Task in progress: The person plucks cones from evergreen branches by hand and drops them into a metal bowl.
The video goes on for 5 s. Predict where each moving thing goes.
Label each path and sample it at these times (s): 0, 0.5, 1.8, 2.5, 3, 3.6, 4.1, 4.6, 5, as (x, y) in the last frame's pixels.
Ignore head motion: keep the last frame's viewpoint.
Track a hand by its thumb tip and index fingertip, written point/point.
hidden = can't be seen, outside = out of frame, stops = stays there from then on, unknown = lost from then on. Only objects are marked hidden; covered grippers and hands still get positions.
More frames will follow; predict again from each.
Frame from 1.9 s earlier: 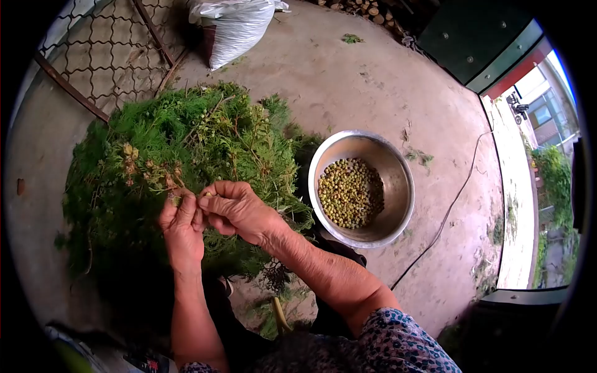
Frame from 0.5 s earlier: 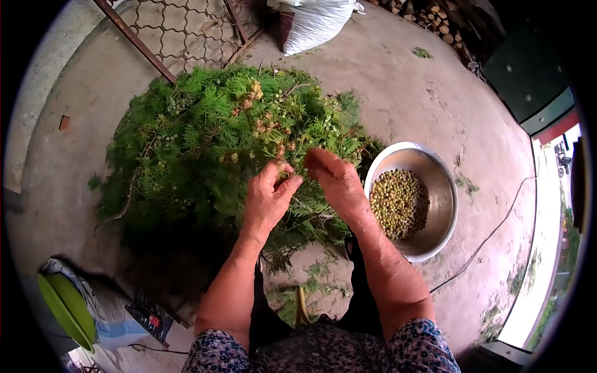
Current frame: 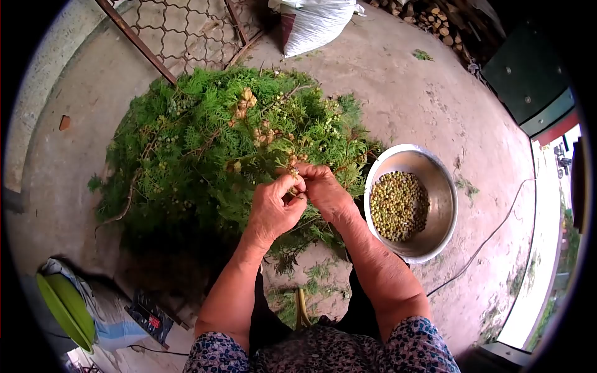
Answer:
evergreen branch with tan cones: (280, 154) (288, 151) (270, 152) (266, 161) (270, 161) (270, 165) (272, 159) (281, 163) (286, 168)
left hand: (301, 195)/(301, 188) (280, 166)/(280, 166) (285, 170)/(287, 170) (286, 182)/(293, 177) (298, 176)/(296, 181) (291, 178)/(297, 182) (300, 170)/(299, 175) (317, 196)/(312, 190) (319, 196)/(312, 199)
right hand: (288, 180)/(279, 176) (292, 173)/(287, 169) (304, 158)/(298, 161) (288, 185)/(280, 170) (333, 146)/(332, 140) (288, 181)/(289, 185) (307, 161)/(303, 161) (303, 162)/(298, 155) (416, 147)/(410, 145)

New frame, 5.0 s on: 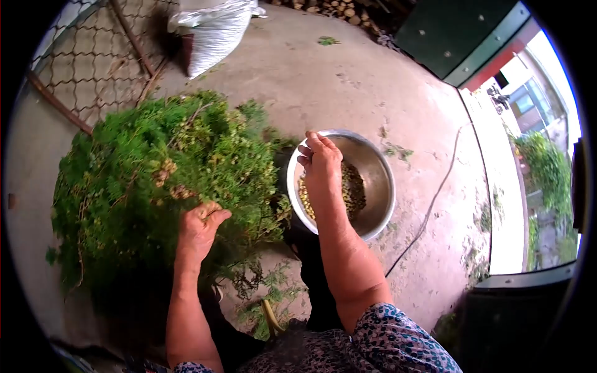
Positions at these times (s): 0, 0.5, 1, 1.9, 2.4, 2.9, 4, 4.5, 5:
evergreen branch with tan cones: (187, 196) (215, 202) (233, 227) (287, 234) (272, 226) (286, 254) (267, 262) (281, 268) (280, 264)
left hand: (225, 212)/(220, 217) (243, 217)/(237, 224) (263, 247)/(252, 257) (336, 320)/(345, 295) (261, 296)/(257, 284) (271, 285)/(264, 270) (257, 281)/(255, 273) (267, 279)/(263, 270) (262, 273)/(258, 258)
right hand: (312, 133)/(306, 133) (333, 157)/(328, 147) (240, 268)/(243, 238) (253, 287)/(245, 271) (258, 265)/(250, 256) (263, 284)/(250, 276) (261, 294)/(249, 283) (276, 306)/(263, 294) (272, 300)/(260, 287)

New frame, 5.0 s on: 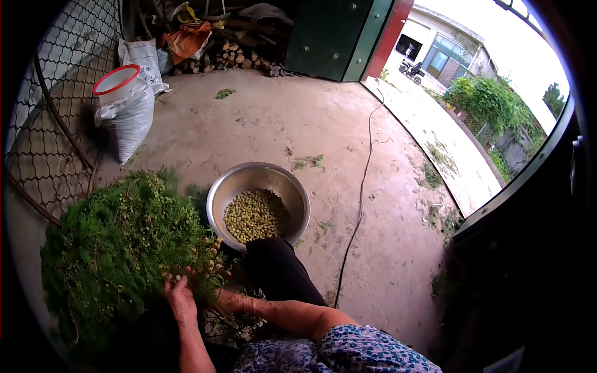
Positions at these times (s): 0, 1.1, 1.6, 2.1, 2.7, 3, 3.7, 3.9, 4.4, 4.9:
evergreen branch with tan cones: (201, 272) (205, 274) (196, 286) (221, 277) (233, 282) (233, 286) (218, 302) (220, 306) (217, 302) (207, 306)
left hand: (181, 275)/(177, 266) (179, 275)/(180, 266) (182, 277)/(185, 272) (181, 279)/(188, 274) (192, 276)/(199, 272) (197, 280)/(203, 279) (204, 281)/(205, 284) (207, 283)/(205, 290) (199, 279)/(203, 286) (198, 282)/(195, 293)
right hand: (214, 309)/(201, 301) (216, 309)/(215, 307) (211, 318)/(214, 314) (190, 289)/(182, 274) (196, 284)/(193, 272) (196, 283)/(194, 272) (203, 276)/(202, 274) (205, 275)/(205, 278) (202, 279)/(199, 275) (200, 273)/(200, 278)

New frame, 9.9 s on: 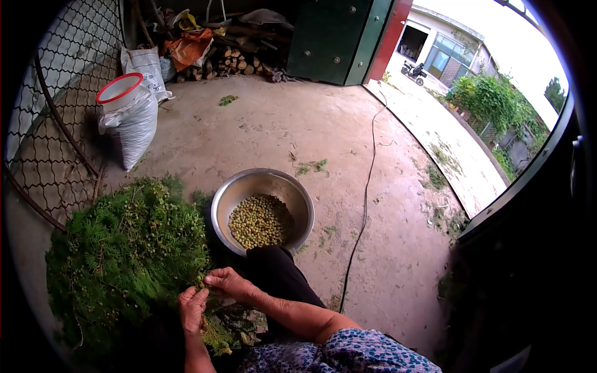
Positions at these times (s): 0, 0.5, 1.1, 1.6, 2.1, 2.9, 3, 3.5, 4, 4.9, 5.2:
evergreen branch with tan cones: (211, 315) (210, 316) (212, 316) (214, 318) (210, 318) (198, 315) (199, 316) (201, 317) (201, 309) (212, 293) (212, 288)
left hand: (206, 290)/(200, 300) (208, 292)/(205, 300) (206, 288)/(205, 298) (210, 290)/(209, 294) (208, 292)/(209, 296) (176, 283)/(180, 286) (175, 283)/(179, 286) (166, 282)/(173, 284) (165, 284)/(169, 284) (213, 291)/(204, 279) (209, 291)/(203, 281)
right hand: (206, 280)/(209, 286) (203, 285)/(208, 288) (206, 281)/(209, 285) (205, 284)/(208, 280) (205, 279)/(211, 286) (267, 205)/(261, 207) (258, 215)/(255, 212) (215, 317)/(194, 295) (197, 299)/(195, 297) (205, 270)/(205, 273) (211, 262)/(214, 261)

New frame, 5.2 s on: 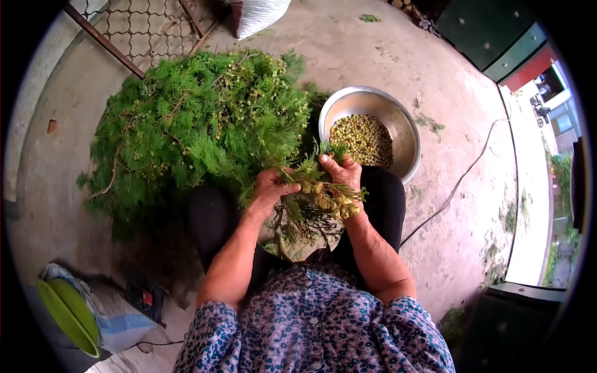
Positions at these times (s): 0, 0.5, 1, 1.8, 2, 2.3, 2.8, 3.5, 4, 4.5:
evergreen branch with tan cones: (306, 185) (280, 156) (310, 170) (296, 171) (290, 171) (292, 175) (278, 172) (287, 168) (301, 173) (292, 175)
left hand: (301, 187)/(298, 172) (281, 166)/(280, 160) (296, 180)/(292, 169) (278, 180)/(273, 164) (273, 181)/(268, 166) (286, 184)/(284, 173) (276, 179)/(263, 167) (279, 172)/(286, 163) (285, 173)/(262, 151) (294, 177)/(288, 165)
right hand: (323, 156)/(325, 157) (317, 162)/(321, 153) (338, 151)/(337, 155) (296, 177)/(299, 165) (295, 181)/(298, 169) (298, 182)/(299, 180) (339, 153)/(334, 153) (285, 192)/(293, 162) (299, 181)/(302, 170) (303, 185)/(309, 176)

